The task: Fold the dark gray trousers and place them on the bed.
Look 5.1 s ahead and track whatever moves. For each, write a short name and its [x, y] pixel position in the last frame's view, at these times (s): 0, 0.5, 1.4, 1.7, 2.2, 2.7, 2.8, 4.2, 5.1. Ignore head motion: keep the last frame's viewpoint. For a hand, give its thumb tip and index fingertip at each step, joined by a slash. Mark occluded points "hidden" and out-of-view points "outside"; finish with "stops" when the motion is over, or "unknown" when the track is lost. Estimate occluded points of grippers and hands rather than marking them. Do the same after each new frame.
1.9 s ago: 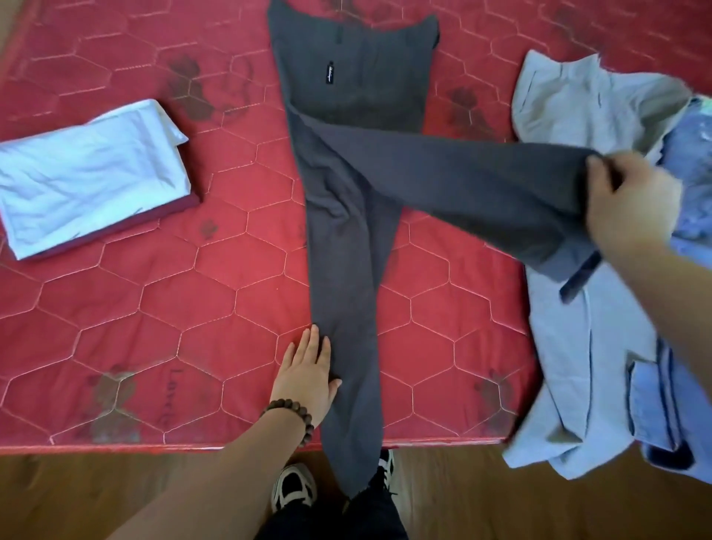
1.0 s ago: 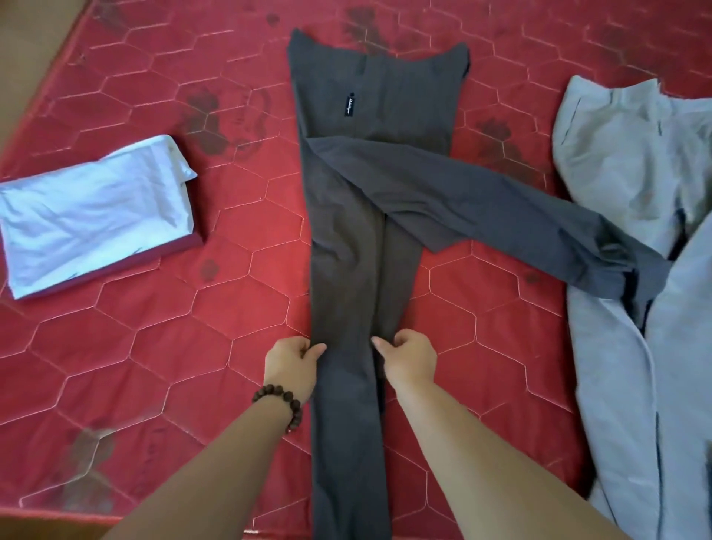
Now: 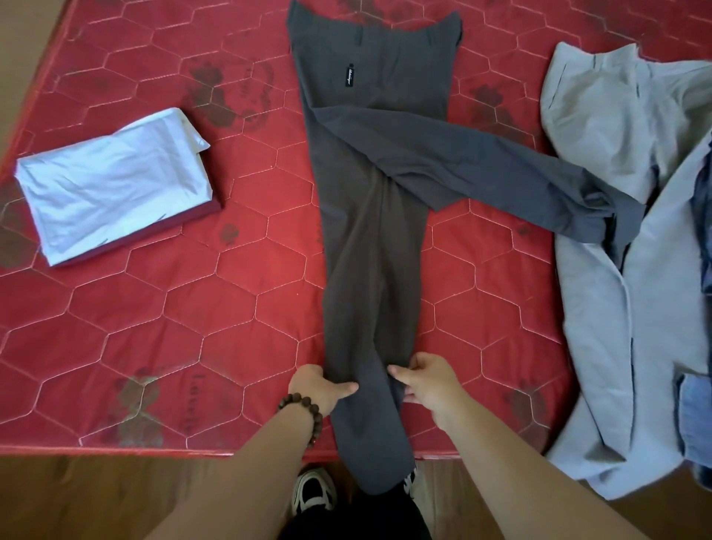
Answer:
dark gray trousers: [373, 203] [371, 213] [383, 248] [389, 264] [393, 281] [408, 293] [407, 291] [380, 234] [371, 213]
left hand: [360, 387]/[340, 387] [357, 400]/[353, 396] [355, 477]/[351, 461] [381, 498]/[361, 440] [371, 530]/[391, 539] outside/[384, 519] outside/[391, 529] [336, 333]/[324, 335] [360, 236]/[351, 208]
right hand: [390, 371]/[404, 376] [382, 419]/[390, 427] [430, 464]/[427, 460] [420, 490]/[425, 457] outside/[416, 516] outside/[467, 509] outside/[459, 525] [436, 347]/[430, 338] [379, 245]/[381, 222]

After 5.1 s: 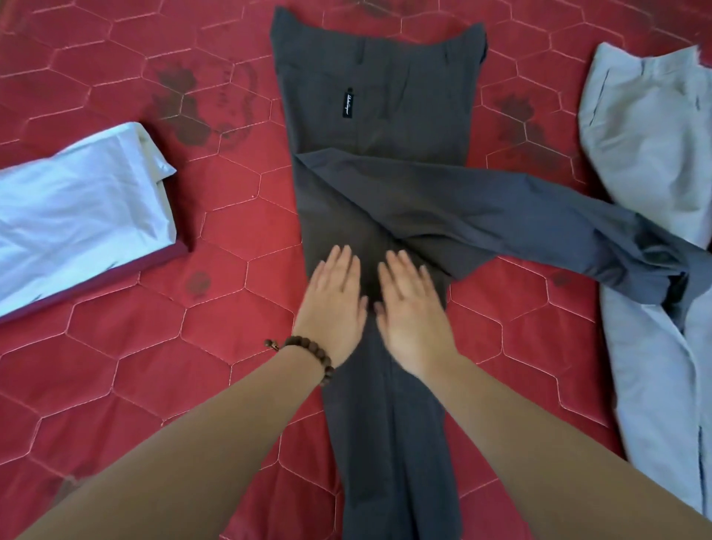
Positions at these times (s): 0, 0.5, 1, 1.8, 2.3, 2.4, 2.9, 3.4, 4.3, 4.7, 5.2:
dark gray trousers: [376, 258] [375, 257] [370, 271] [374, 273] [387, 250] [386, 242] [386, 224] [387, 249] [384, 231] [377, 236] [372, 248]
left hand: [361, 291]/[351, 254] [349, 270]/[336, 240] [347, 261]/[326, 215] [364, 193]/[350, 211] [376, 184]/[363, 150] [375, 186]/[363, 153] [374, 192]/[363, 157] [380, 182]/[366, 149] [378, 172]/[365, 145] [362, 185]/[351, 156] [338, 220]/[341, 205]
right hand: [385, 301]/[388, 269] [382, 284]/[400, 282] [377, 298]/[389, 303] [387, 216]/[391, 218] [397, 69]/[401, 41] [387, 68]/[391, 35] [395, 65]/[382, 58] [396, 26]/[397, 31] [379, 93]/[375, 68] [372, 138]/[365, 115] [384, 267]/[374, 233]

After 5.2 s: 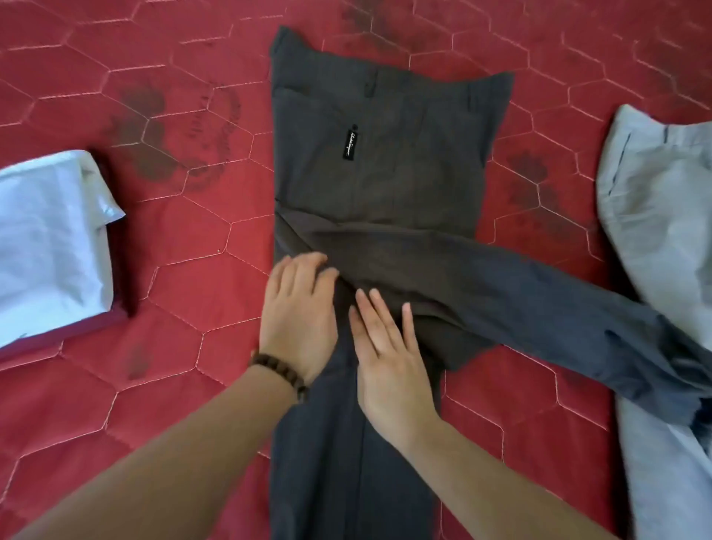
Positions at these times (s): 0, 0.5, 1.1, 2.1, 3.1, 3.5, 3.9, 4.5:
dark gray trousers: [356, 328] [361, 333] [360, 376] [361, 439] outside outside outside outside
left hand: [317, 295]/[322, 271] [334, 462]/[325, 404] outside outside outside outside outside outside
right hand: [368, 352]/[359, 308] [398, 465]/[411, 415] outside outside outside outside outside outside

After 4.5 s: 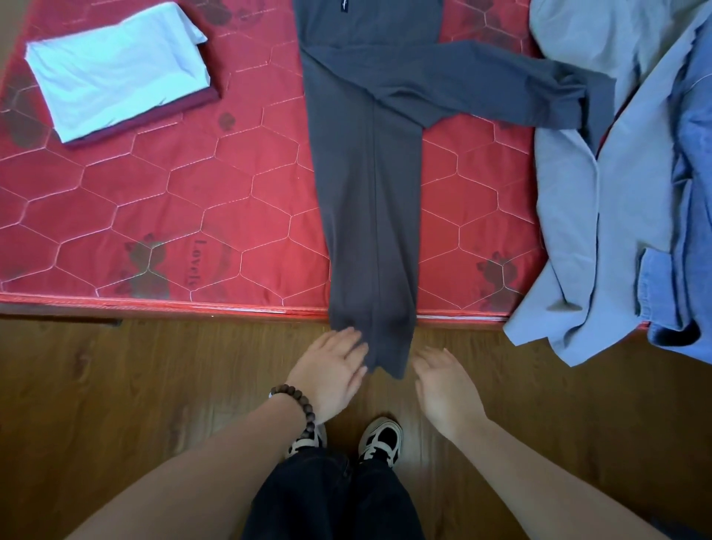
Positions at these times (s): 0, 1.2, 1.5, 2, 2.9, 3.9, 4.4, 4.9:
left hand: [366, 365]/[365, 345] [342, 264]/[339, 278] [321, 265]/[327, 273] [328, 277]/[330, 286] [333, 312]/[321, 320] [334, 329]/[323, 332] [346, 303]/[335, 310] [316, 279]/[308, 276]
right hand: [423, 377]/[411, 354] [412, 276]/[414, 287] [423, 274]/[423, 291] [411, 282]/[413, 292] [404, 309]/[409, 313] [402, 319]/[411, 322] [398, 299]/[403, 305] [421, 293]/[427, 307]

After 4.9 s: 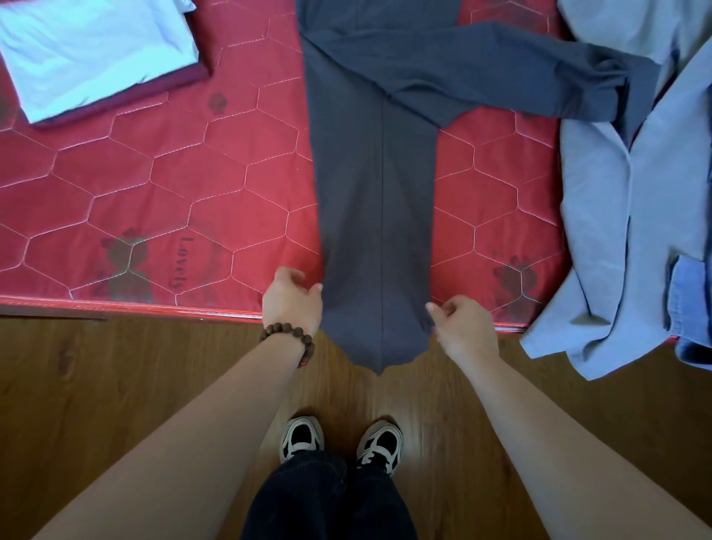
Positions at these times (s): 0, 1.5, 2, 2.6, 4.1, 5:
dark gray trousers: [375, 120] [378, 114] [382, 96] [399, 98] [374, 78] [373, 85]
left hand: [316, 284]/[307, 280] [404, 135]/[384, 90] [444, 102]/[424, 88] [422, 185]/[437, 196] [335, 285]/[332, 321] [350, 274]/[344, 289]
right hand: [431, 302]/[437, 317] [481, 141]/[494, 94] [558, 99]/[554, 95] [467, 194]/[474, 191] [369, 296]/[384, 310] [398, 313]/[386, 313]

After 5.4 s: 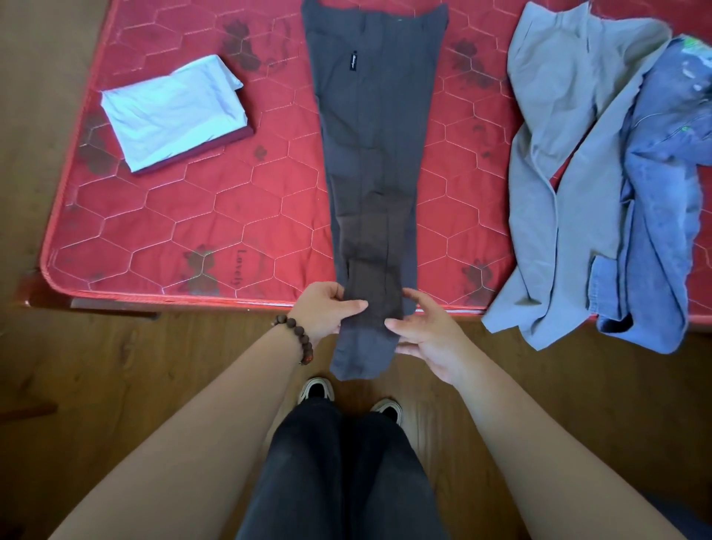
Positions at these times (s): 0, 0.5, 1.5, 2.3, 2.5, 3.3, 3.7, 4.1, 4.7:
dark gray trousers: [373, 156] [376, 153] [379, 157] [383, 169] [384, 159] [375, 150] [373, 146] [373, 143] [373, 140]
left hand: [364, 302]/[352, 306] [392, 281]/[395, 263] [339, 318]/[361, 266] [365, 385]/[368, 355] [364, 362]/[358, 328] [351, 241]/[350, 239] [348, 237]/[338, 238] [350, 217]/[352, 219] [345, 200]/[343, 201]
right hand: [385, 319]/[392, 291] [385, 296]/[387, 269] [476, 321]/[458, 282] [428, 391]/[423, 353] [431, 379]/[426, 344] [397, 241]/[398, 241] [400, 244]/[411, 242] [406, 223]/[407, 225] [406, 201]/[410, 204]

